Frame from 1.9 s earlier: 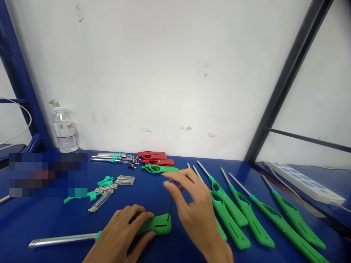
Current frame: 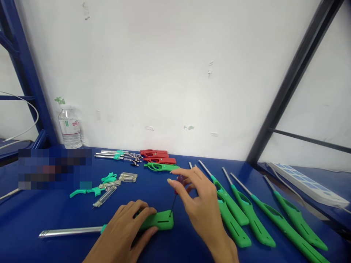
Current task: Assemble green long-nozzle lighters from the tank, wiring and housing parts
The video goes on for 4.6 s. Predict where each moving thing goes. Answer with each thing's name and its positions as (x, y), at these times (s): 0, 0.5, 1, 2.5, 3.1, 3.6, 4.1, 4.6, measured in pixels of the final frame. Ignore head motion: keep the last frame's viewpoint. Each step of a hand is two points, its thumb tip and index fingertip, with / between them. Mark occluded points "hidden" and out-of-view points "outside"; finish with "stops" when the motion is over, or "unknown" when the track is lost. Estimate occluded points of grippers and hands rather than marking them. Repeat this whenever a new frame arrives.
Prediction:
small red-handled screwdriver: (176, 194) (174, 195) (174, 195) (174, 193) (173, 193) (174, 194) (173, 194) (175, 178)
right hand: (172, 179)/(169, 173) (173, 180)/(167, 171) (173, 181)/(165, 171) (174, 180)/(167, 164) (171, 182)/(165, 168) (168, 184)/(166, 178) (168, 181)/(167, 178) (178, 176)/(177, 176)

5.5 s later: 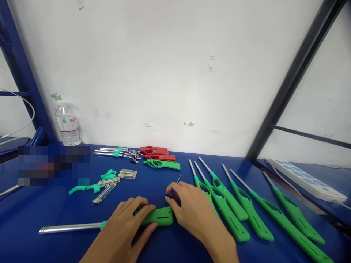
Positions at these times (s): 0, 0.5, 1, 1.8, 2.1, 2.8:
right hand: (171, 197)/(167, 198) (162, 197)/(165, 194) stops

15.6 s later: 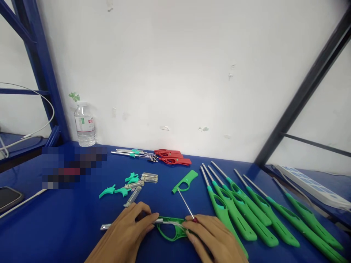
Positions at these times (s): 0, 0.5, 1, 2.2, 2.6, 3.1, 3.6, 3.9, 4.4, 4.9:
small red-handled screwdriver: (194, 218) (190, 232) (189, 237) (191, 241) (192, 238) (192, 240) (192, 238) (195, 240) (194, 242) (192, 239)
green lighter housing half: (172, 226) (166, 242) (166, 250) (167, 251) (166, 251) (166, 253) stops
metal nozzle tube with wiring: (157, 221) (147, 244) (146, 252) (149, 255) (148, 250) (146, 249) stops
left hand: (146, 220)/(161, 222) (139, 240)/(151, 245) (133, 245)/(150, 253) (135, 258)/(155, 252) (131, 254)/(153, 249) (136, 250)/(154, 246) (131, 250)/(149, 246) (133, 248)/(151, 247) (135, 248)/(153, 250) (129, 248)/(148, 250)
right hand: (193, 232)/(182, 225) (184, 260)/(177, 242) (188, 262)/(178, 246) (194, 261)/(181, 250) outside/(180, 246) outside/(181, 247) outside/(183, 246) outside/(184, 253) (193, 262)/(184, 256) (189, 256)/(181, 258)

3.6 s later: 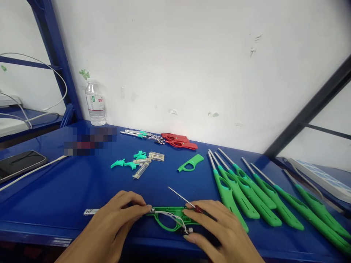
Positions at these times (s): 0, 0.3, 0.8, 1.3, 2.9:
left hand: (138, 210)/(154, 209) (140, 209)/(157, 210) (142, 208)/(158, 212) (137, 207)/(154, 212) (139, 204)/(153, 199)
right hand: (190, 231)/(185, 212) (191, 231)/(187, 217) (195, 223)/(187, 220) (191, 220)/(184, 221) (191, 219)/(184, 221)

